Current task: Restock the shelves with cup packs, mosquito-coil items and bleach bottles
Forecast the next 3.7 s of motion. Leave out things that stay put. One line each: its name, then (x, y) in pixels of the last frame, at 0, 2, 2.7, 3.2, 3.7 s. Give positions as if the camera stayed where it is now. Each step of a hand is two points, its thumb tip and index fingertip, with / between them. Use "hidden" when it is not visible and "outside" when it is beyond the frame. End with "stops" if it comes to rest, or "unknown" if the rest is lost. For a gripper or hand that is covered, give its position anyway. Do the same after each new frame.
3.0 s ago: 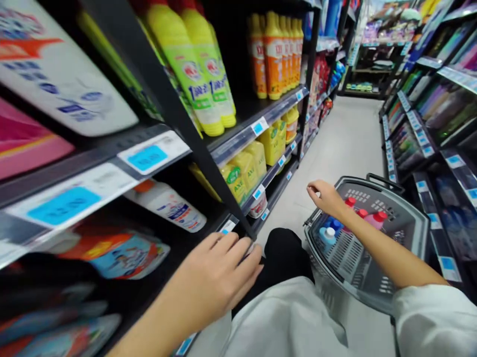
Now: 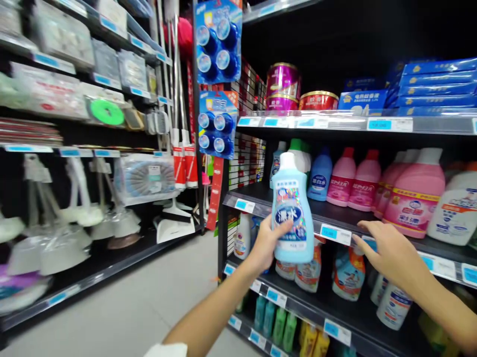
light blue bleach bottle with white cap: (291, 211) (265, 169) (273, 169) stops
left hand: (294, 220)/(289, 215) (272, 181)/(264, 170) (281, 181)/(274, 171) (282, 180)/(274, 171) (272, 177)/(270, 173)

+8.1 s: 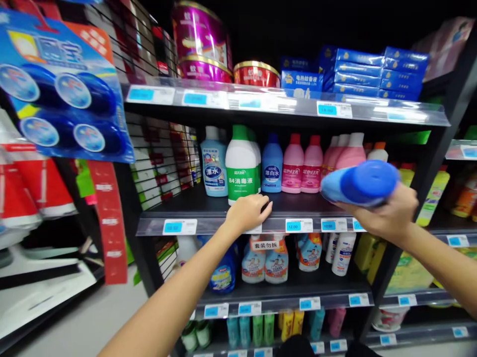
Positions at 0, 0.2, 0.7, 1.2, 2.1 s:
blue bleach bottle with blue cap: (358, 185) (303, 176) (291, 172) (287, 170) (269, 167)
right hand: (336, 205)/(349, 175) (295, 185)/(304, 163) (287, 153)/(293, 155) (284, 188)/(288, 178) (270, 182)/(276, 175)

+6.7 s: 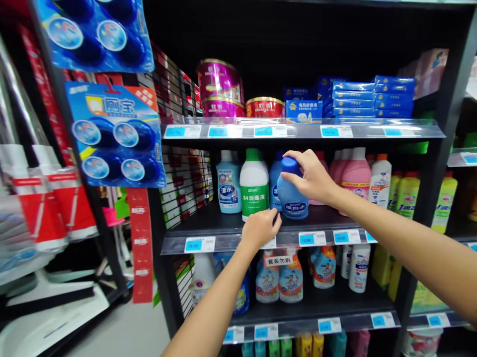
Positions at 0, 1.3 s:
right hand: (282, 173)/(282, 157) (288, 194)/(291, 186)

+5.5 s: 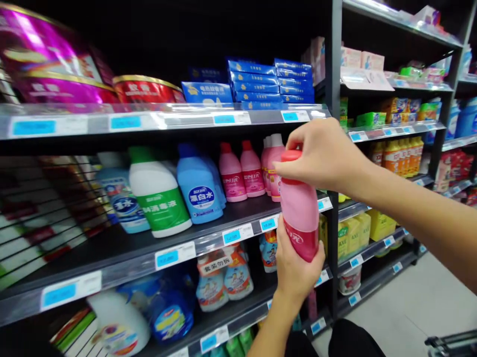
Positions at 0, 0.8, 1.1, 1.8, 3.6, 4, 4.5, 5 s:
pink bleach bottle with red cap: (299, 205) (242, 174) (261, 181) (247, 175) (254, 171) hidden hidden hidden
left hand: (318, 241)/(282, 213) (265, 201)/(241, 180) (262, 201)/(247, 179) (262, 185)/(246, 176) (266, 185)/(251, 176) (325, 313)/(315, 310) unknown
right hand: (262, 161)/(280, 161) (236, 204)/(242, 190) (253, 189)/(257, 184) (275, 198)/(278, 205) (279, 203)/(280, 210) (368, 264)/(362, 262) outside outside

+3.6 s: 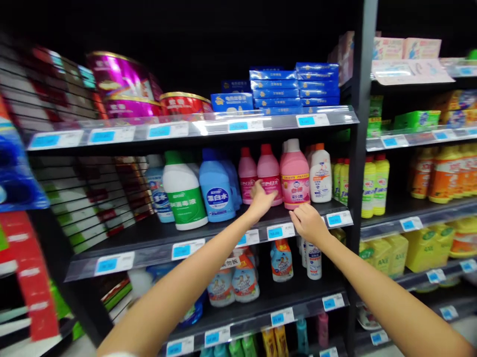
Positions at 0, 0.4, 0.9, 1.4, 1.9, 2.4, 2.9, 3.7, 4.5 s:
pink bleach bottle with red cap: hidden hidden outside outside outside outside (280, 296) (182, 193) (212, 186)
left hand: (279, 192)/(266, 181) (330, 355)/(320, 346) unknown
right hand: (291, 213)/(292, 219) (398, 308)/(390, 302) unknown

